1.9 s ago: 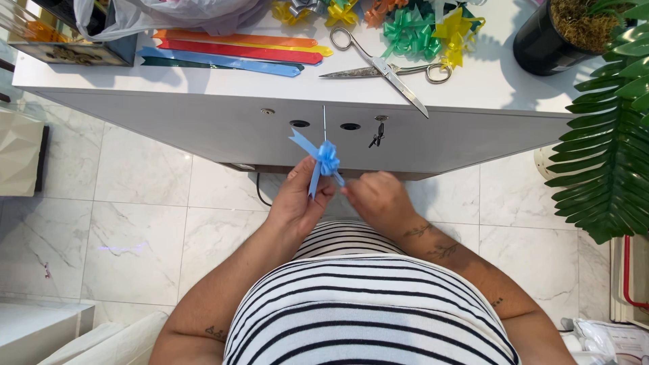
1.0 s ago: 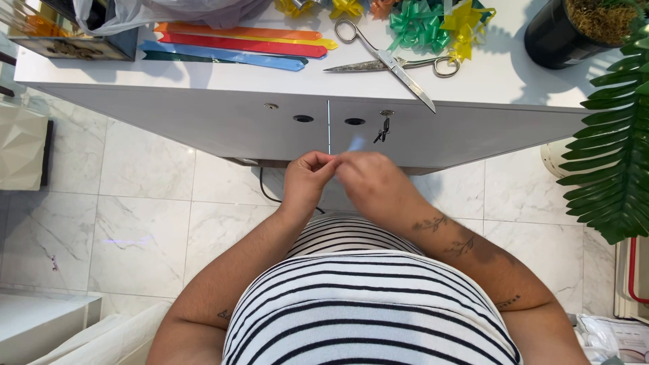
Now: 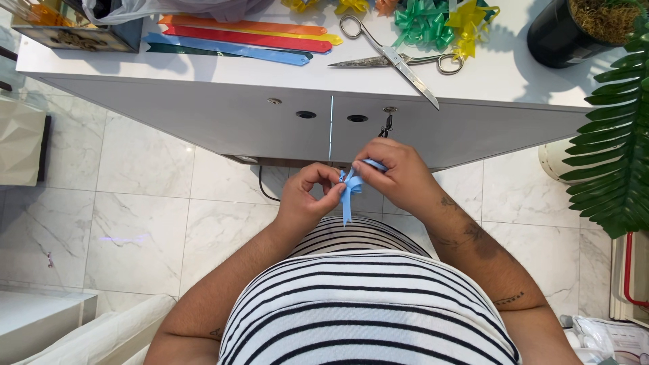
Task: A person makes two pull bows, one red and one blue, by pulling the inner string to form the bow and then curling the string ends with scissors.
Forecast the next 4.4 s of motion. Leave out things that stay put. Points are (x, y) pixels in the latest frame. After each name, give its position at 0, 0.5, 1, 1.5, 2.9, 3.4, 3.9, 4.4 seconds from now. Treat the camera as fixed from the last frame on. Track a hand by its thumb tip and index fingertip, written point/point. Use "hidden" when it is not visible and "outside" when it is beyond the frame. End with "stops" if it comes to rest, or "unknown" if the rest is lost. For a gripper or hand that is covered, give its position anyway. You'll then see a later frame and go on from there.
light blue pull bow: (352, 184) (352, 191) (353, 203) (347, 196) (348, 199) (334, 188) (336, 184) (340, 195)
left hand: (345, 189)/(340, 183) (347, 193)/(345, 189) (350, 195)/(352, 191) (346, 186)/(344, 177) (351, 201)/(349, 196) (347, 195)/(343, 194) (329, 169)/(333, 167) (336, 183)/(339, 178)
right hand: (356, 162)/(354, 165) (356, 184)/(335, 174) (359, 196)/(362, 192) (355, 187)/(361, 186) (355, 208)/(357, 202) (351, 197)/(356, 196) (345, 189)/(347, 185) (344, 189)/(344, 182)

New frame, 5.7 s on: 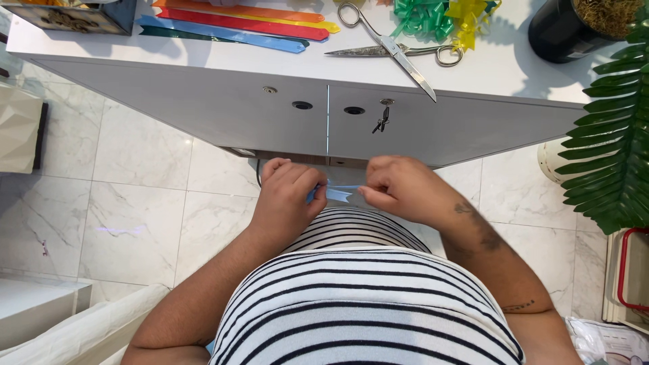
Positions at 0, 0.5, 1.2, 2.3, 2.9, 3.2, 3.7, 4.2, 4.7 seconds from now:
light blue pull bow: (320, 192) (329, 192) (331, 170) (333, 172) (328, 180) (325, 182) (326, 187) (318, 190) (320, 189)
left hand: (321, 187)/(324, 184) (319, 181)/(323, 185) (327, 176)/(325, 174) (338, 178)/(328, 179) (334, 177)/(335, 173) (331, 180)/(333, 176) (335, 185)/(332, 184) (329, 189)/(336, 186) (325, 181)/(335, 177)
right hand: (363, 191)/(385, 201) (369, 222)/(357, 210) (338, 183)/(335, 176) (355, 179)/(344, 173) (352, 182)/(342, 174) (354, 181)/(344, 174) (357, 177)/(348, 171) (357, 183)/(348, 180) (345, 190)/(339, 181)

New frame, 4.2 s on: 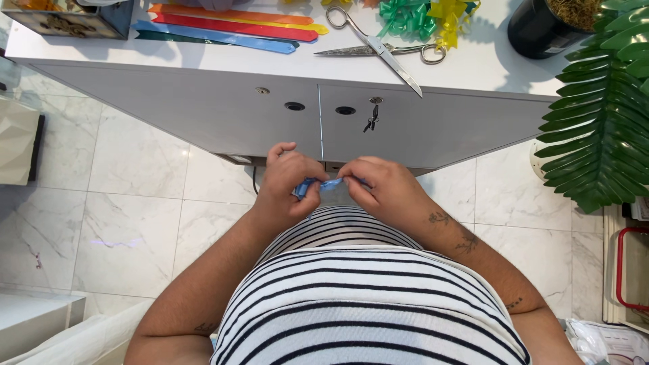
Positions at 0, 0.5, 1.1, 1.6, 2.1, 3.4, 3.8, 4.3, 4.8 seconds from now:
light blue pull bow: (310, 187) (312, 185) (318, 185) (320, 187) (317, 181) (329, 170) (327, 175) (329, 160) (328, 161)
left hand: (320, 185)/(328, 182) (317, 177)/(326, 172) (330, 189)/(334, 175) (339, 190)/(341, 177) (327, 182)/(328, 177) (327, 179)/(329, 178) (338, 179)/(336, 174) (333, 170)/(328, 172) (334, 174)/(332, 166)
right hand: (347, 179)/(339, 176) (336, 185)/(330, 177) (337, 181)/(328, 174) (340, 180)/(337, 175) (338, 183)/(340, 185) (342, 183)/(343, 192) (348, 174)/(350, 190) (347, 178)/(355, 197) (350, 168)/(349, 188)

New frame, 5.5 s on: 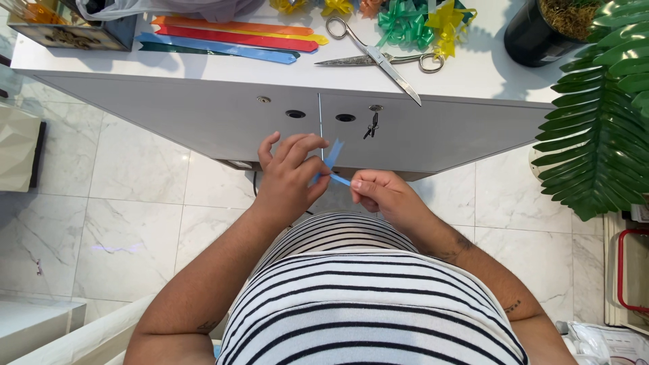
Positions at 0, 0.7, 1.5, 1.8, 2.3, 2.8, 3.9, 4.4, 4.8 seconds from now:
light blue pull bow: (323, 172) (334, 187) (291, 173) (271, 148) (245, 145) (228, 139) (251, 148) (251, 160) (247, 160)
silver metal scissors: (379, 59) (379, 59) (379, 59) (379, 59) (388, 62) (390, 71) (286, 159) (281, 171) (281, 173)
left hand: (327, 174)/(323, 174) (337, 185)/(330, 183) (288, 159)/(294, 153) (273, 157)/(273, 133) (247, 155)/(252, 134) (228, 139)/(226, 130) (256, 152)/(257, 133) (263, 172)/(268, 157) (253, 171)/(257, 156)
right hand: (354, 180)/(351, 199) (337, 181)/(337, 176) (300, 173)/(302, 174) (288, 168)/(290, 165) (388, 77)/(398, 52) (395, 79)/(402, 74) (264, 154)/(285, 160) (259, 162)/(277, 172) (257, 166)/(276, 172)

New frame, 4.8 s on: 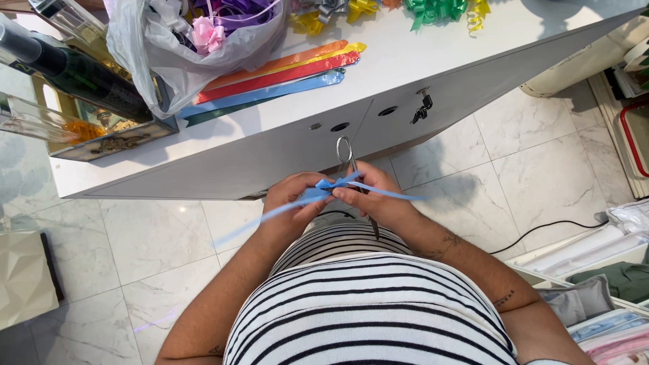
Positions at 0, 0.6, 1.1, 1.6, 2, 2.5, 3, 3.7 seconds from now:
light blue pull bow: (320, 190) (333, 207) (305, 202) (290, 199) (314, 201) (317, 207) (316, 208) (284, 201)
silver metal scissors: (361, 189) (364, 202) (387, 187) (447, 156) (375, 180) (354, 188) (370, 195) (466, 167)
left hand: (333, 198)/(330, 183) (338, 210)/(340, 210) (308, 202)/(307, 205) (293, 205)/(291, 202) (321, 209)/(315, 209) (327, 214)/(320, 216) (323, 209)/(321, 211) (284, 203)/(282, 207)
right hand: (334, 192)/(350, 189) (347, 199)/(354, 207) (388, 169)/(387, 192) (437, 144)/(437, 147) (343, 200)/(369, 184) (321, 208)/(349, 191) (355, 197)/(366, 204) (497, 132)/(460, 163)

